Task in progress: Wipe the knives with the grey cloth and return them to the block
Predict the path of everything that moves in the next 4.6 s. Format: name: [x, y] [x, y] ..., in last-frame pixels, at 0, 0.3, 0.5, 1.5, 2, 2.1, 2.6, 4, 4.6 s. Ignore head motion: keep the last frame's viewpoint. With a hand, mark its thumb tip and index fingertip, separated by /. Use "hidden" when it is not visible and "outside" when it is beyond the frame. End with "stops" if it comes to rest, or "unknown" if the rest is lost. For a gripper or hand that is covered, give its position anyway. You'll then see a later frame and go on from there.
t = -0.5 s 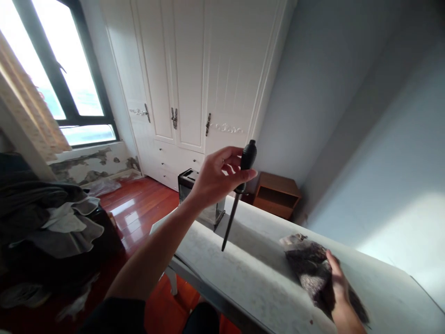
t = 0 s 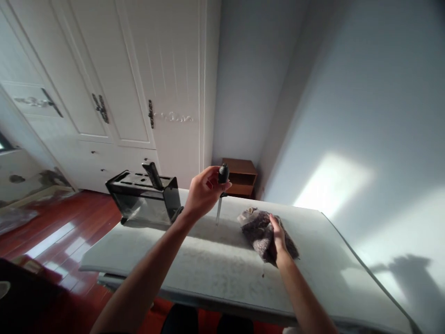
black-handled honing steel: [222, 190] [235, 184] [249, 197] [264, 222] [263, 228] [263, 228] [249, 227] [246, 219] [249, 215]
grey cloth: hidden [261, 232] [263, 228] [266, 231] [265, 234] [266, 234] [268, 228] [263, 219] [258, 223]
left hand: [230, 183]/[224, 175] [233, 179]/[222, 175] [241, 195]/[230, 193] [251, 228]/[245, 235] [258, 231]/[253, 241] [258, 233]/[253, 241] [243, 231]/[235, 236] [234, 224]/[234, 223] [236, 222]/[235, 223]

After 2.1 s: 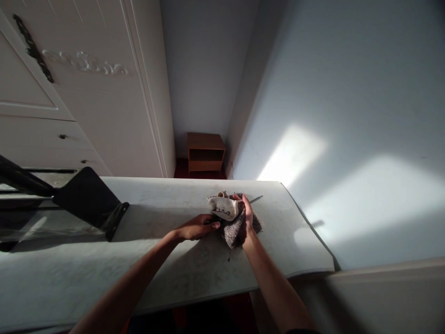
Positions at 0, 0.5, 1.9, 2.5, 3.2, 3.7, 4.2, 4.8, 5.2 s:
black-handled honing steel: [228, 214] [214, 214] [211, 204] [214, 200] [217, 199] [215, 196] [221, 203] [216, 200] [217, 200]
grey cloth: [232, 218] [234, 210] [229, 203] [223, 208] [221, 207] [221, 210] [222, 211] [221, 215] [220, 216]
left hand: [222, 223]/[219, 228] [206, 221]/[199, 227] [197, 213]/[197, 211] [200, 210]/[199, 210] [200, 208]/[199, 208] [197, 205]/[198, 207] [205, 208]/[202, 213] [199, 213]/[197, 206] [199, 213]/[200, 207]
right hand: [244, 195]/[235, 196] [250, 188]/[242, 190] [245, 186]/[231, 187] [228, 204]/[230, 205] [220, 202]/[222, 197] [226, 206]/[224, 202] [216, 211]/[216, 203] [218, 209]/[218, 197] [218, 209]/[218, 198]

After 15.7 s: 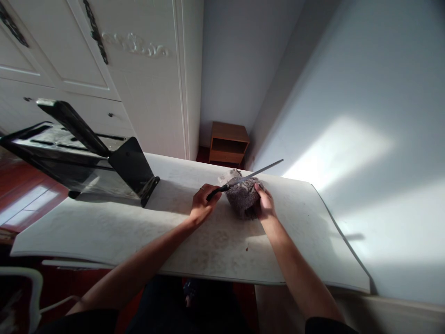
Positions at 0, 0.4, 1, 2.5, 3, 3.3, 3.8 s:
black-handled honing steel: [241, 181] [240, 183] [244, 191] [231, 186] [228, 183] [225, 180] [216, 178]
grey cloth: [243, 195] [237, 190] [240, 191] [250, 191] [254, 190] stops
left hand: [220, 193]/[222, 190] [220, 194]/[222, 192] [224, 199]/[227, 197] [209, 189]/[215, 186] [207, 184]/[207, 179] [205, 173]/[199, 178] [194, 167]/[189, 175]
right hand: [255, 183]/[255, 183] [257, 187]/[254, 186] [240, 202]/[242, 195] [260, 184]/[258, 182] [267, 184]/[264, 181] [269, 184]/[269, 183] [263, 188]/[264, 185]

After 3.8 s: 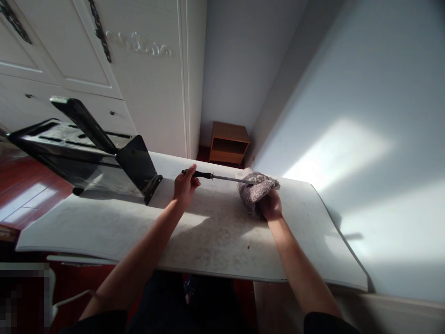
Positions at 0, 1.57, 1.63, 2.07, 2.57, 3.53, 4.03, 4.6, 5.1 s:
black-handled honing steel: [219, 177] [222, 218] [224, 221] [233, 226] [237, 231] [241, 225] [242, 213] [240, 215] [238, 214]
grey cloth: [256, 191] hidden hidden [244, 204] [246, 206] [247, 202] [252, 200] stops
left hand: [198, 165]/[193, 174] [208, 172]/[213, 180] [212, 175]/[217, 183] [225, 183]/[226, 192] [229, 187]/[224, 190] [241, 206]/[236, 209] [246, 226]/[233, 222] [241, 222]/[230, 227] [238, 220]/[232, 229]

